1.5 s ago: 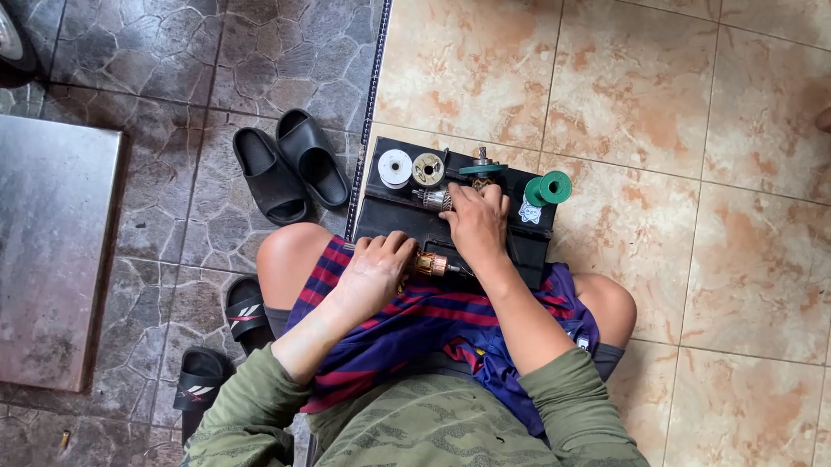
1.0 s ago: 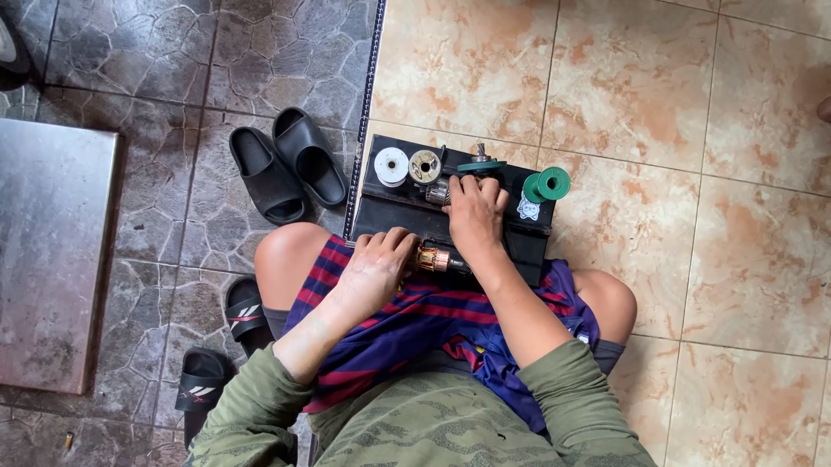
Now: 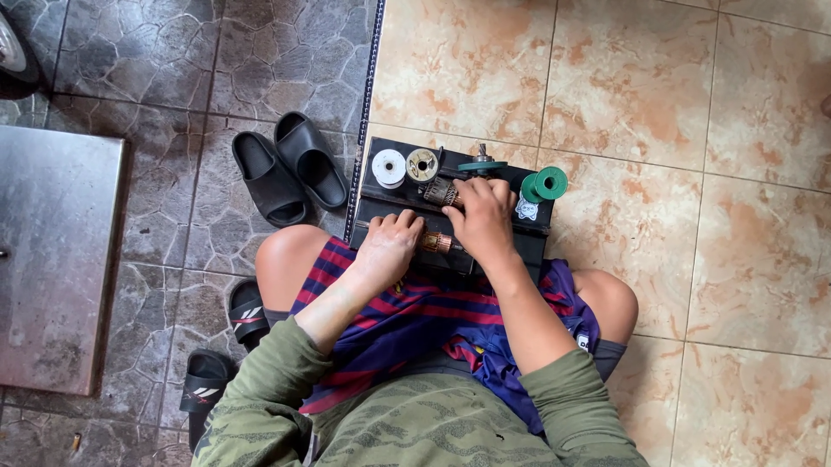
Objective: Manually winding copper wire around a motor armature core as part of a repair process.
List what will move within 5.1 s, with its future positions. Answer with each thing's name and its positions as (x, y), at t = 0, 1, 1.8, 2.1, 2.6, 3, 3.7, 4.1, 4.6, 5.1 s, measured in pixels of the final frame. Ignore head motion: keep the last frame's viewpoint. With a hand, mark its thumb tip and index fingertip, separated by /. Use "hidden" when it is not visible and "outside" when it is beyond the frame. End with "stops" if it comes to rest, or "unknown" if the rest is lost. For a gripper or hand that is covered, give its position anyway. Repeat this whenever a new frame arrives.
copper-wound armature with cream shaft sleeve: (430, 241) (440, 226) (448, 213) (457, 206) (458, 206) (458, 206) (455, 196) (453, 200) (453, 200) (462, 196)
left hand: (409, 254)/(417, 223) (421, 236)/(431, 205) (439, 239)/(432, 202) (451, 233)/(439, 198) (450, 234)/(439, 197) (451, 236)/(438, 193) (443, 246)/(431, 208) (437, 278)/(433, 244) (436, 288)/(432, 255) (463, 236)/(443, 191)
right hand: (443, 213)/(454, 183) (489, 227)/(502, 215) (477, 247)/(489, 234) (476, 248)/(489, 237) (476, 249)/(489, 236) (475, 248)/(490, 235) (467, 261)/(470, 260) (437, 271)/(442, 262) (438, 273)/(435, 266) (444, 298)/(449, 282)

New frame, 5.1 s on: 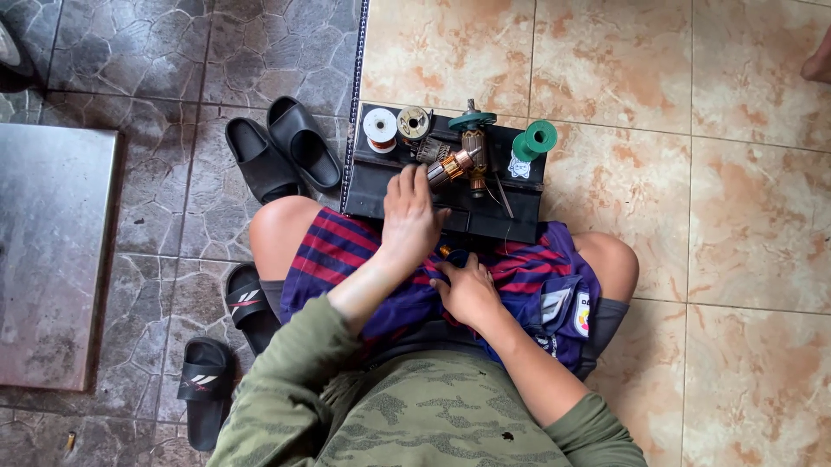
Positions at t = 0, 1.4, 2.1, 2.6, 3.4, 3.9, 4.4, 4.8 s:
blue spool of copper wire: (447, 253) (447, 253) (447, 253) (447, 253) (452, 267) (484, 263) (480, 211) (461, 228)
left hand: (449, 215)/(426, 169) (440, 201)/(429, 158) (437, 193)/(431, 163) (432, 203)/(428, 158) (432, 283)/(453, 232) (481, 306)/(490, 250) (472, 246)/(470, 200) (436, 234)/(458, 192)
right hand: (435, 280)/(439, 267) (438, 285)/(440, 270) (437, 282)/(441, 270) (438, 283)/(440, 271) (458, 286)/(449, 284) (544, 257)/(523, 266) (505, 265)/(501, 243) (495, 230)/(490, 230)

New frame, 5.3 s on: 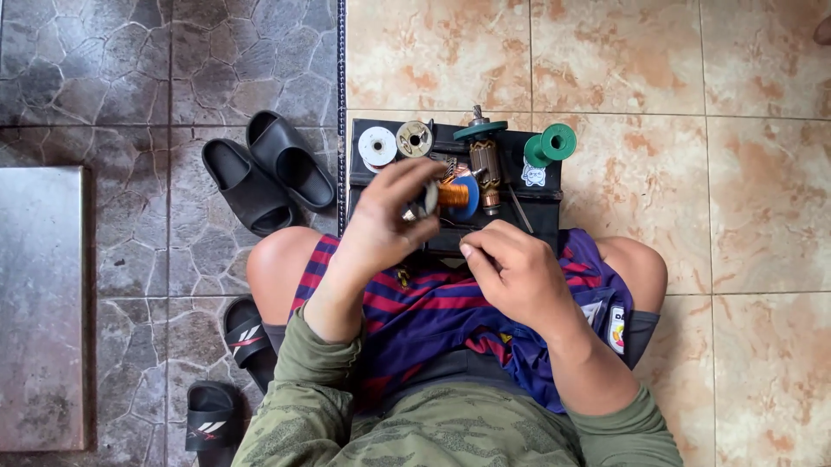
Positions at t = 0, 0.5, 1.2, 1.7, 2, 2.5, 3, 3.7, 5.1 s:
blue spool of copper wire: (452, 196) (447, 209) (442, 194) (435, 194) (431, 197) (431, 198) (427, 196) (428, 198) (440, 196)
left hand: (437, 219)/(445, 166) (433, 232)/(443, 185) (455, 199)/(420, 186) (451, 205)/(416, 183) (447, 208)/(414, 185) (447, 210)/(414, 185) (441, 209)/(410, 185) (441, 208)/(410, 184) (447, 212)/(433, 185)
right hand: (470, 243)/(461, 249) (468, 229)/(463, 231) (465, 216)/(464, 227) (485, 210)/(466, 213) (452, 201)/(453, 200) (446, 212)/(439, 184) (449, 214)/(462, 211) (454, 221)/(460, 212) (473, 183)/(465, 189)

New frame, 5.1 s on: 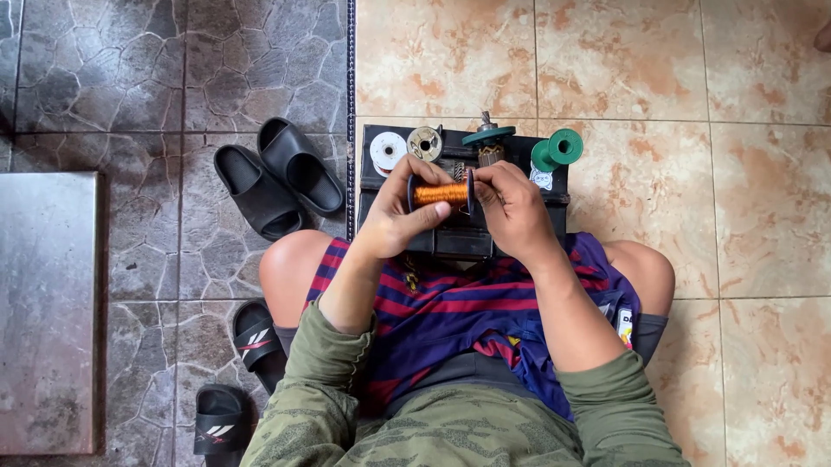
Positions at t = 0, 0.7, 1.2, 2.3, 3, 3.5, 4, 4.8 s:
blue spool of copper wire: (440, 193) (431, 183) (423, 185) (442, 212) (421, 183) (421, 184) (423, 183) (429, 188)
left hand: (448, 209)/(433, 182) (432, 203)/(443, 153) (429, 191)/(412, 171) (449, 225)/(433, 200) (432, 188)/(404, 172) (430, 189)/(403, 173) (432, 190)/(404, 174) (441, 194)/(413, 178)
right hand: (473, 180)/(465, 186) (461, 203)/(454, 207) (439, 210)/(434, 221) (465, 192)/(457, 199) (449, 226)/(445, 204) (444, 225)/(445, 207) (451, 224)/(454, 206) (439, 235)/(451, 208)

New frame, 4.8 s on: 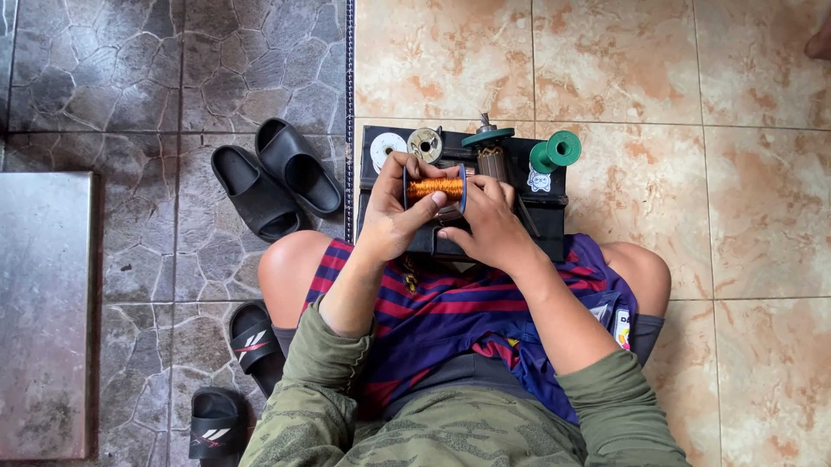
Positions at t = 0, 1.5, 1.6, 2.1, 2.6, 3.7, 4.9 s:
blue spool of copper wire: (434, 188) (439, 180) (445, 181) (447, 205) (409, 157) (402, 149) (426, 159)
left hand: (445, 194)/(417, 178) (448, 187)/(419, 177) (457, 190)/(433, 176) (446, 211)/(438, 191) (413, 176)/(391, 162) (402, 172)/(398, 129) (426, 173)/(403, 156)
right hand: (440, 235)/(453, 209) (468, 209)/(461, 213) (468, 212)/(464, 210) (476, 179)/(470, 183) (434, 192)/(426, 197) (448, 202)/(444, 208) (459, 197)/(458, 197)

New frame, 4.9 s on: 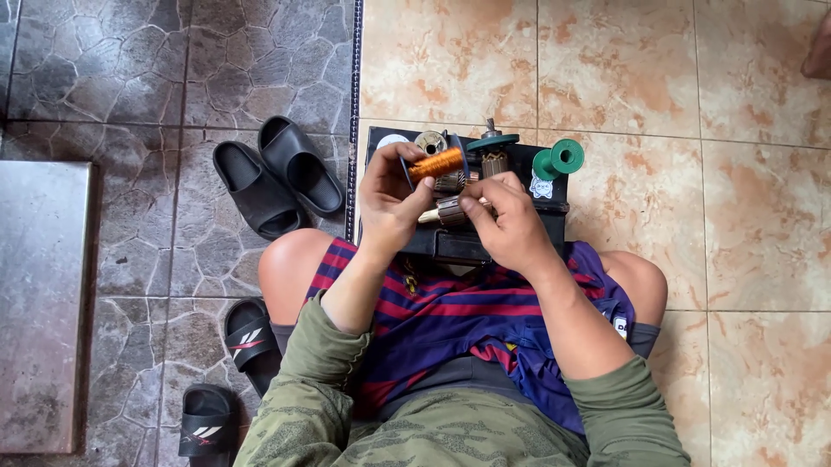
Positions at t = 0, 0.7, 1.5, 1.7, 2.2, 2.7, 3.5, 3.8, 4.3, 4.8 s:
blue spool of copper wire: (435, 163) (409, 161) (442, 172) (448, 213) (416, 156) (461, 220) (432, 238) (443, 187) (435, 221) (447, 210)
left hand: (434, 177)/(411, 159) (406, 172)/(389, 154) (439, 191)/(441, 153) (436, 219)/(444, 192) (416, 168)/(396, 152) (452, 223)/(457, 198) (418, 236)/(428, 221) (438, 193)/(429, 174) (427, 223)/(427, 211) (430, 204)/(434, 194)
right hand: (464, 202)/(464, 202) (450, 206)/(447, 210) (477, 214)/(474, 214) (480, 194)/(476, 199) (445, 220)/(438, 224) (472, 192)/(467, 193) (448, 217)/(441, 224) (470, 230)/(465, 232) (450, 201)/(447, 200) (458, 213)/(456, 211)

